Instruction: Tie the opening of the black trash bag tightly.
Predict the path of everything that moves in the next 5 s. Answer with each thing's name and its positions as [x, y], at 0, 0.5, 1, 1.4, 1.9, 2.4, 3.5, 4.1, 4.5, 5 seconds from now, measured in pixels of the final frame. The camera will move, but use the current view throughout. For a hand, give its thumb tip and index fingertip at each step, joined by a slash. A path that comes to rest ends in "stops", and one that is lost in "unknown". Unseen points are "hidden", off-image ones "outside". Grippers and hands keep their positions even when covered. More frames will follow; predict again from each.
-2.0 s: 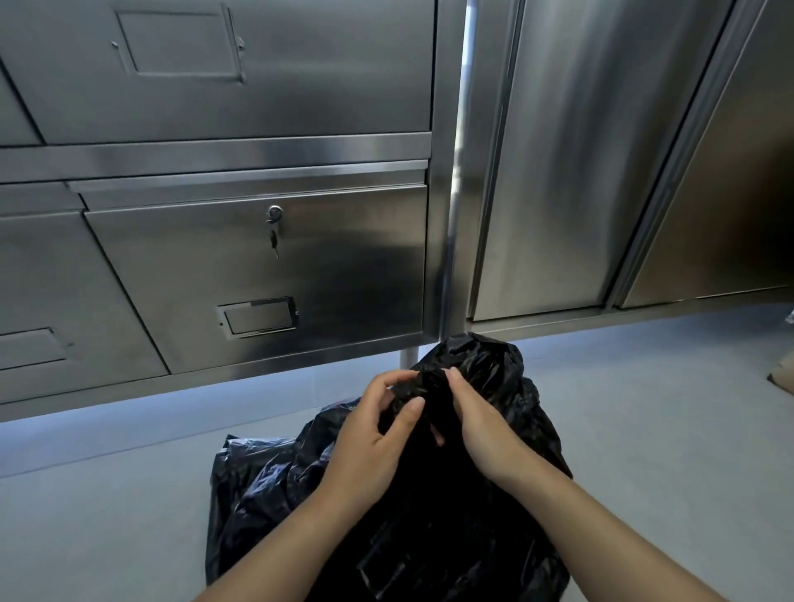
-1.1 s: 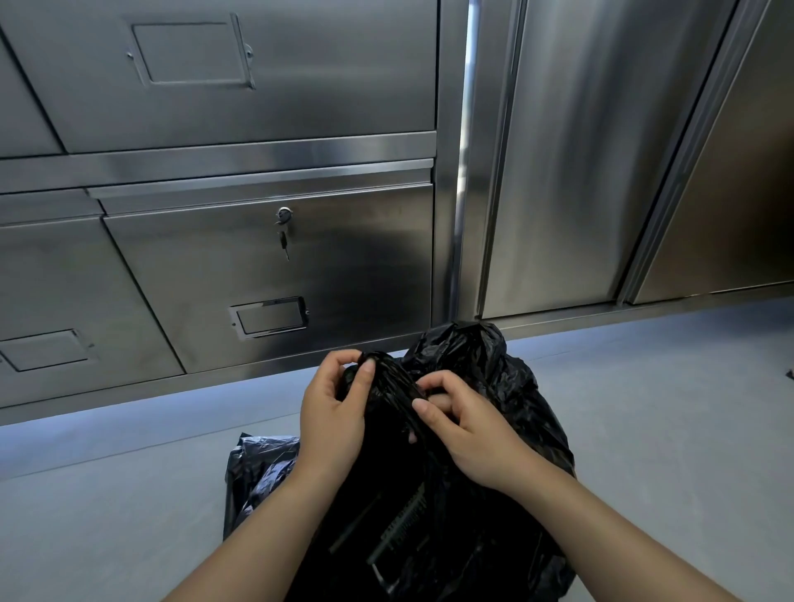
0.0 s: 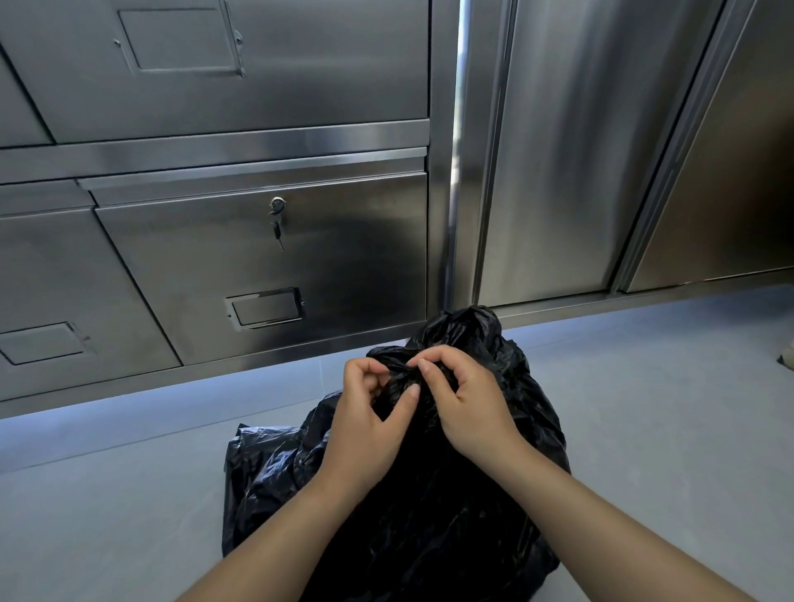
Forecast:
black trash bag: [416, 484] [423, 473] [424, 476] [435, 460] [449, 404] [425, 469] [426, 477] [425, 480] stops
left hand: [418, 388]/[391, 373] [431, 427]/[414, 384] [441, 397]/[432, 386] [399, 347]/[413, 313] [423, 244]/[438, 197] [414, 334]/[422, 299] [441, 363]/[432, 334] [443, 359]/[442, 362] [429, 358]/[428, 338] [439, 394]/[433, 343]
right hand: [423, 362]/[407, 368] [467, 335]/[451, 341] [484, 336]/[468, 335] [533, 296]/[512, 288] [511, 219]/[490, 206] [450, 338]/[433, 330] [446, 341]/[439, 331] [443, 340]/[445, 338] [428, 373]/[434, 312] [437, 361]/[438, 322]

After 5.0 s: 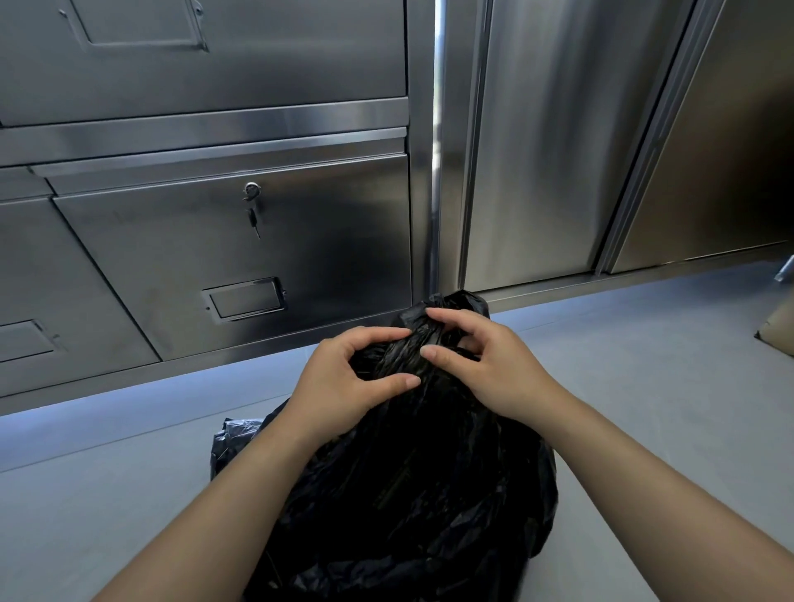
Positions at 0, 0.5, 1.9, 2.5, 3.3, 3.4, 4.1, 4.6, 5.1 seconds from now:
left hand: [421, 381]/[414, 329] [406, 357]/[405, 334] [434, 374]/[424, 334] [413, 375]/[421, 340] [396, 338]/[418, 334] [398, 344]/[417, 331] [388, 348]/[408, 339] [400, 323]/[395, 308] [371, 356]/[379, 345]
right hand: [419, 348]/[420, 307] [422, 337]/[410, 311] [426, 347]/[424, 329] [423, 348]/[415, 324] [417, 350]/[416, 336] [426, 344]/[424, 336] [474, 327]/[469, 330] [481, 300]/[461, 302] [450, 350]/[443, 345]

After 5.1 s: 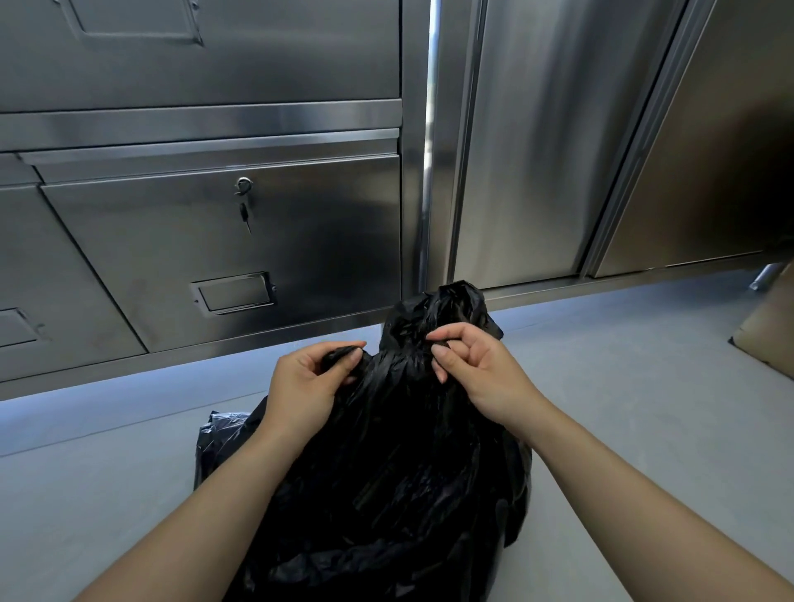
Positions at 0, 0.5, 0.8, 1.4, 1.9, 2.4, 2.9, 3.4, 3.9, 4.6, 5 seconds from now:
black trash bag: [391, 462] [386, 454] [388, 447] [383, 468] [384, 467] [382, 471] [380, 474] [385, 460] [387, 455] [379, 463] [373, 447]
left hand: [357, 352]/[365, 341] [362, 337]/[371, 329] [352, 315]/[363, 311] [356, 360]/[378, 342] [359, 366]/[373, 354] [362, 392]/[371, 370] [368, 407]/[371, 395] [363, 400]/[365, 404] [351, 380]/[351, 377] [342, 379]/[344, 375] [333, 357]/[337, 350]
right hand: [434, 347]/[427, 342] [449, 327]/[442, 315] [441, 305]/[441, 279] [435, 336]/[428, 321] [453, 340]/[447, 338] [452, 400]/[457, 388] [475, 406]/[459, 401] [450, 401]/[459, 397] [473, 371]/[478, 372] [472, 371]/[477, 370] [494, 343]/[496, 343]

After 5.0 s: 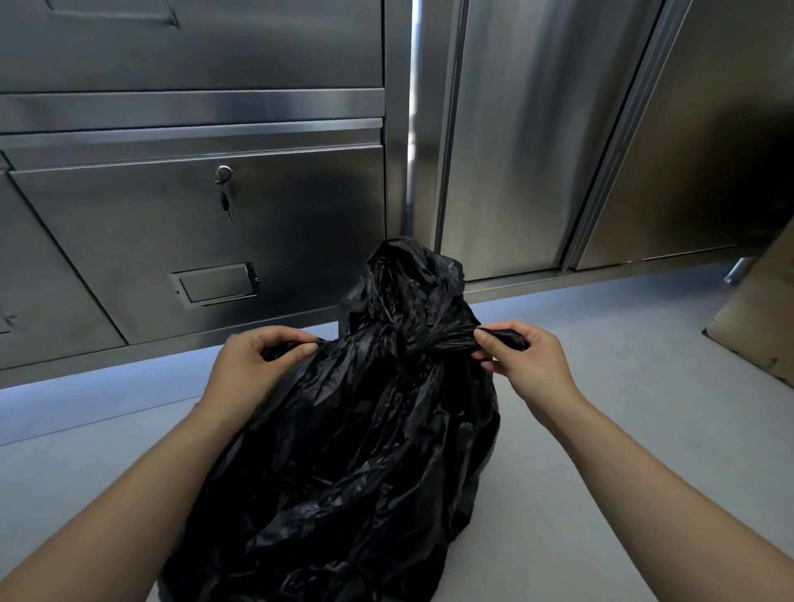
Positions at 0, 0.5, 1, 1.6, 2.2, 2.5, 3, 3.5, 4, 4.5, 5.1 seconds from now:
black trash bag: [354, 434] [352, 432] [347, 446] [351, 452] [361, 463] [366, 459] [368, 435] [364, 431] [310, 388] [311, 436] [342, 414]
left hand: [315, 347]/[318, 340] [320, 335]/[315, 329] [301, 355]/[303, 349] [268, 353]/[268, 348] [322, 348]/[303, 313] [329, 343]/[340, 339] [340, 309]/[347, 320] [344, 298]/[344, 311] [251, 204]/[263, 242] [215, 271]/[231, 301] [351, 273]/[347, 259]
right hand: [473, 333]/[475, 332] [438, 335]/[441, 325] [480, 352]/[483, 349] [534, 362]/[537, 357] [469, 353]/[471, 348] [473, 342]/[476, 343] [471, 301]/[463, 309] [420, 287]/[409, 289] [464, 212]/[457, 204] [473, 288]/[469, 274] [409, 283]/[408, 281]

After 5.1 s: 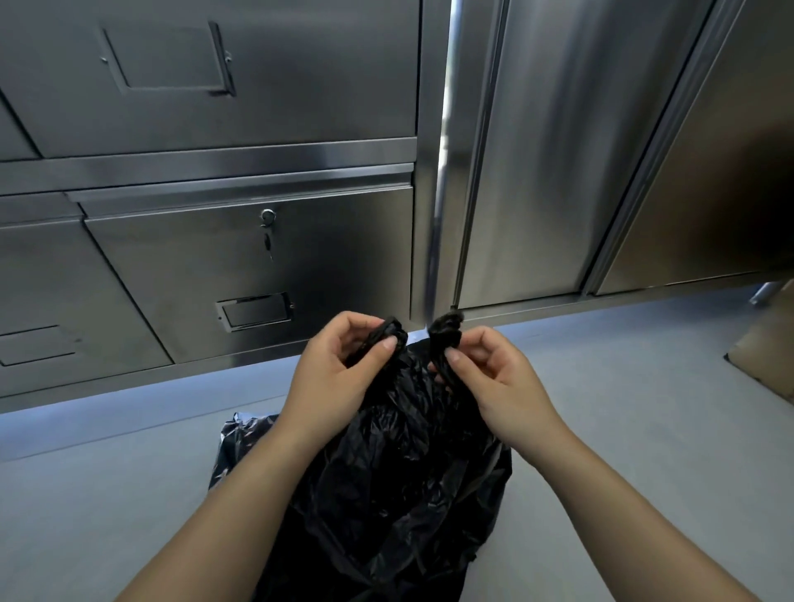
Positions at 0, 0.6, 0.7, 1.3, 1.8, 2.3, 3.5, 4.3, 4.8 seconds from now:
black trash bag: [387, 472] [386, 484] [386, 483] [379, 531] [375, 546] [383, 539] [362, 521] hidden hidden
left hand: [394, 341]/[392, 331] [371, 383]/[383, 400] [382, 384]/[384, 386] [383, 450]/[382, 442] [368, 501]/[318, 482] [390, 491]/[370, 457] [363, 460]/[362, 419] unknown
right hand: [445, 349]/[444, 349] [393, 406]/[395, 409] [393, 407]/[394, 408] [386, 481]/[377, 416] [372, 508]/[366, 486] [394, 483]/[384, 448] [389, 430]/[383, 411] unknown

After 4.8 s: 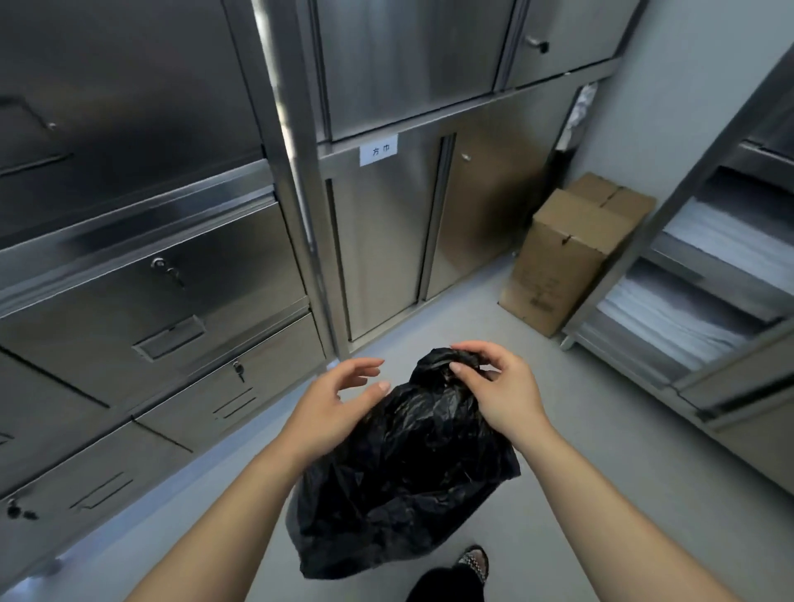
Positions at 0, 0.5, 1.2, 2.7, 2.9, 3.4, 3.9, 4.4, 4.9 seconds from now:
black trash bag: [403, 465] [566, 377] [579, 188] [622, 97] [624, 87] [663, 7] outside outside outside
left hand: [387, 383]/[388, 365] [567, 305]/[566, 291] [563, 141]/[568, 143] [583, 82]/[585, 75] [607, 56]/[608, 48] outside outside outside outside
right hand: [449, 363]/[449, 351] [604, 290]/[609, 275] [646, 132]/[653, 116] [718, 39]/[726, 23] [728, 29]/[738, 12] outside outside outside outside

